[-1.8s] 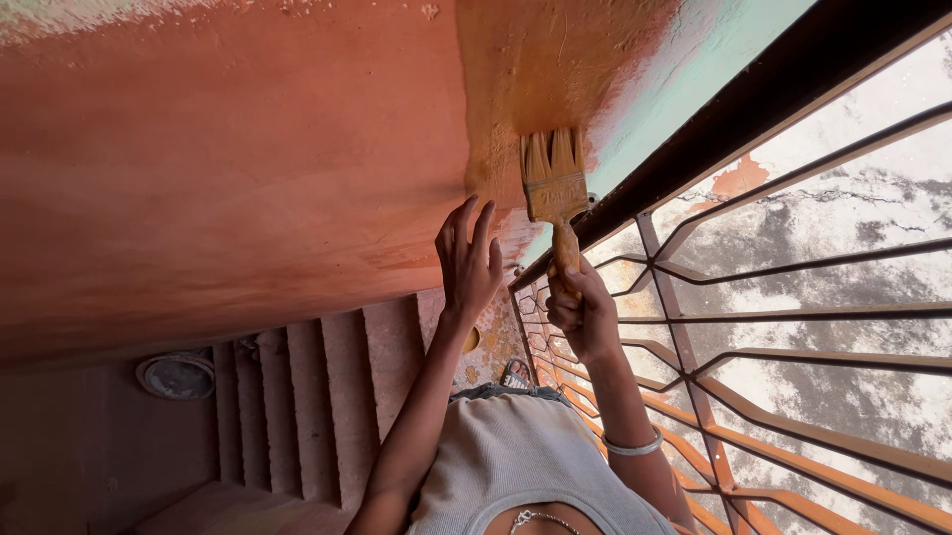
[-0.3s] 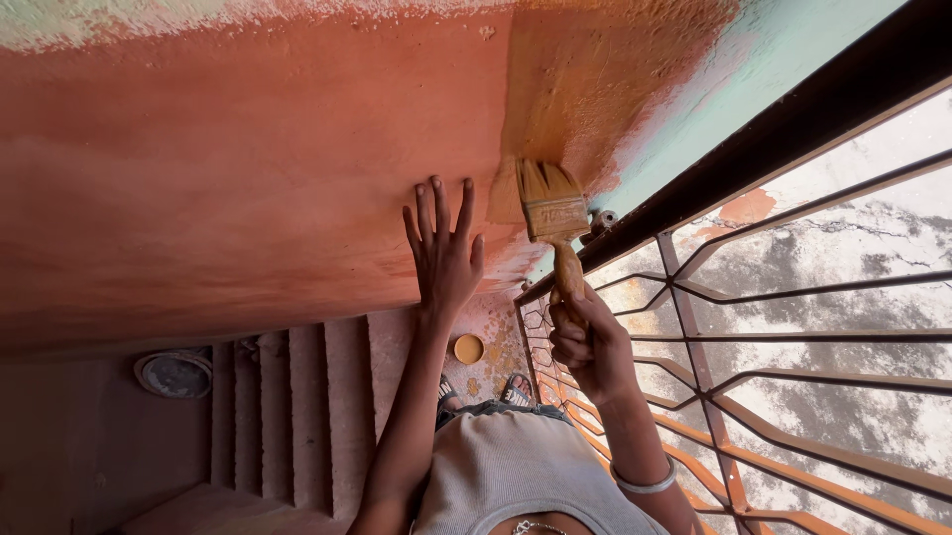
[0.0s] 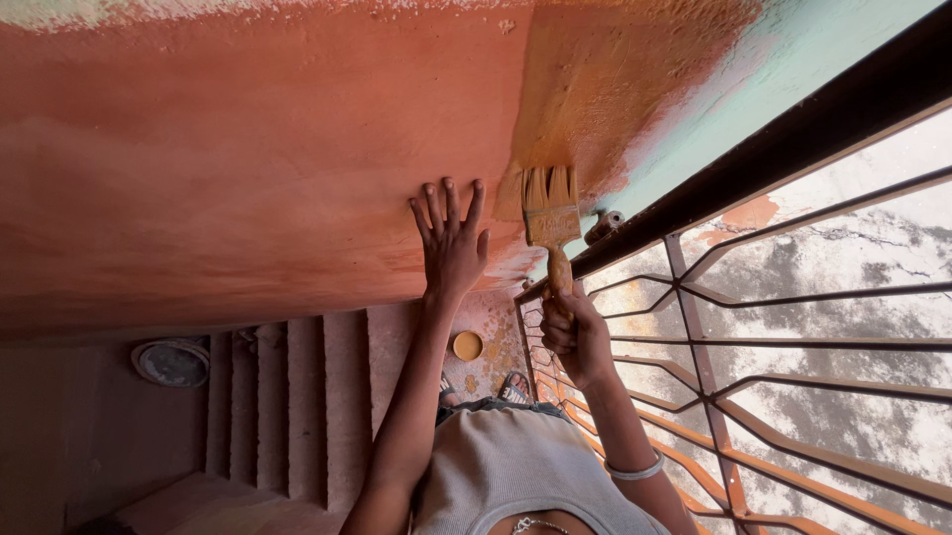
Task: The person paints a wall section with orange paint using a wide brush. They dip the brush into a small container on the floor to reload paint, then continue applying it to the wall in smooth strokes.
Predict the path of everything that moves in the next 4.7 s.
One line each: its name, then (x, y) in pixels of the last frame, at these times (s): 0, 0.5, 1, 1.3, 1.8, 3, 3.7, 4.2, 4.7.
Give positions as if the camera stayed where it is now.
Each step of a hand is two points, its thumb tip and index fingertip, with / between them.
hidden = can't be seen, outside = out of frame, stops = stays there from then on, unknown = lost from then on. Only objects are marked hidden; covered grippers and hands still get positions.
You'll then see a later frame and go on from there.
wide paintbrush: (553, 239) (548, 237) (529, 267) (542, 242) (537, 262) (587, 231) (549, 253) (563, 230) (600, 208)
right hand: (564, 291)/(552, 297) (567, 292)/(550, 299) (537, 306)/(537, 319) (560, 286)/(547, 304) (547, 303)/(537, 316) (600, 292)/(582, 293) (563, 300)/(553, 311) (574, 292)/(555, 297) (613, 296)/(583, 294)

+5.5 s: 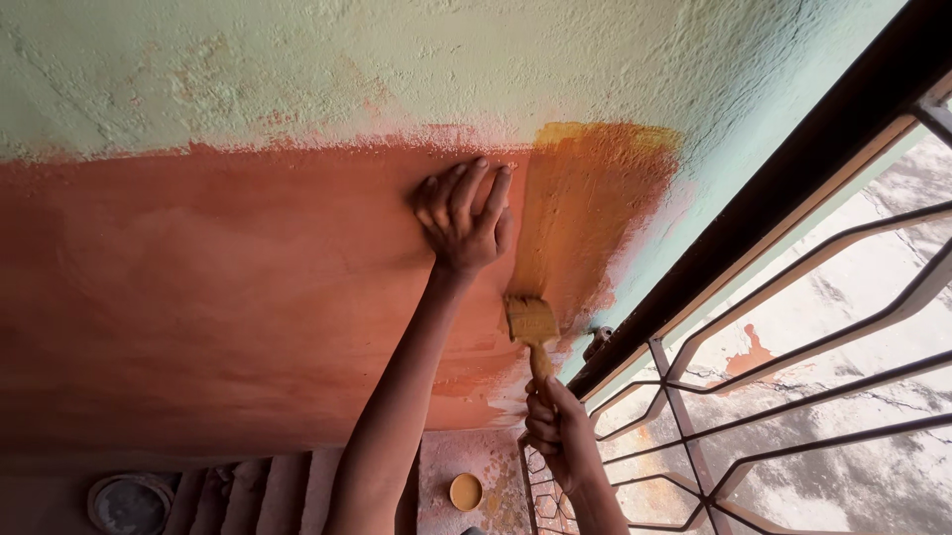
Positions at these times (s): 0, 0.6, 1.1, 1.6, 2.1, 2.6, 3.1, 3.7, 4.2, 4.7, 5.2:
wide paintbrush: (535, 339) (537, 343) (628, 271) (539, 370) (595, 247) (526, 383) (573, 253) (539, 343) (553, 308) (574, 304) (573, 316)
left hand: (502, 198)/(504, 168) (506, 207)/(509, 171) (511, 203)/(512, 172) (508, 203)/(512, 175) (510, 206)/(514, 179) (512, 205)/(516, 179) (508, 207)/(516, 181) (508, 205)/(513, 179) (512, 208)/(517, 183) (508, 214)/(504, 182) (512, 217)/(507, 187)
right hand: (550, 380)/(535, 391) (546, 393)/(529, 396) (629, 349)/(596, 342) (552, 408)/(541, 413) (596, 350)/(569, 319) (536, 421)/(525, 419) (579, 340)/(556, 322) (552, 400)/(538, 394) (556, 371)/(539, 364) (591, 375)/(568, 369) (581, 379)/(564, 371)

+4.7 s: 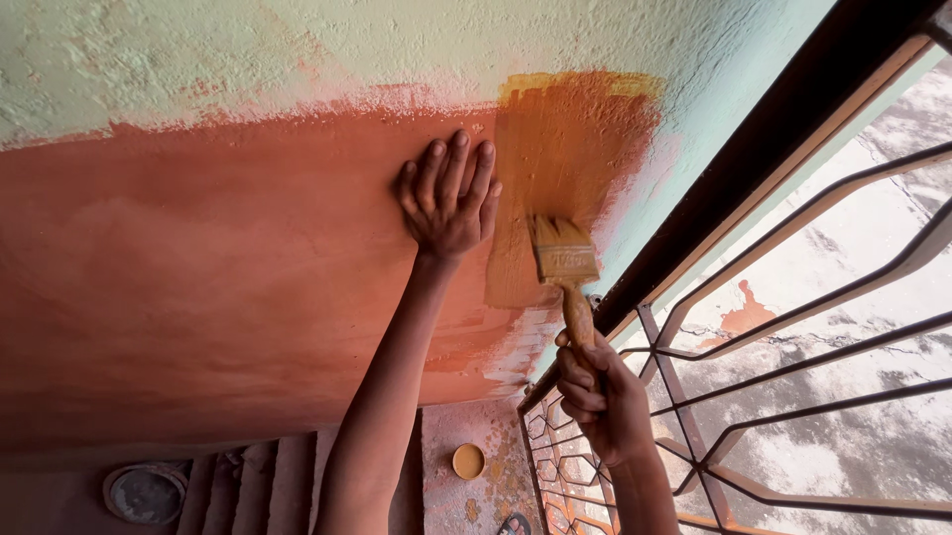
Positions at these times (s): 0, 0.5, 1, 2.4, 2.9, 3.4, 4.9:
wide paintbrush: (570, 278) (570, 289) (556, 272) (532, 305) (569, 268) (522, 341) (583, 260)
right hand: (589, 351)/(565, 345) (580, 355)/(562, 346) (577, 346)/(550, 338) (542, 356)/(525, 357) (581, 336)/(554, 333) (537, 381)/(523, 385) (593, 326)/(567, 319)

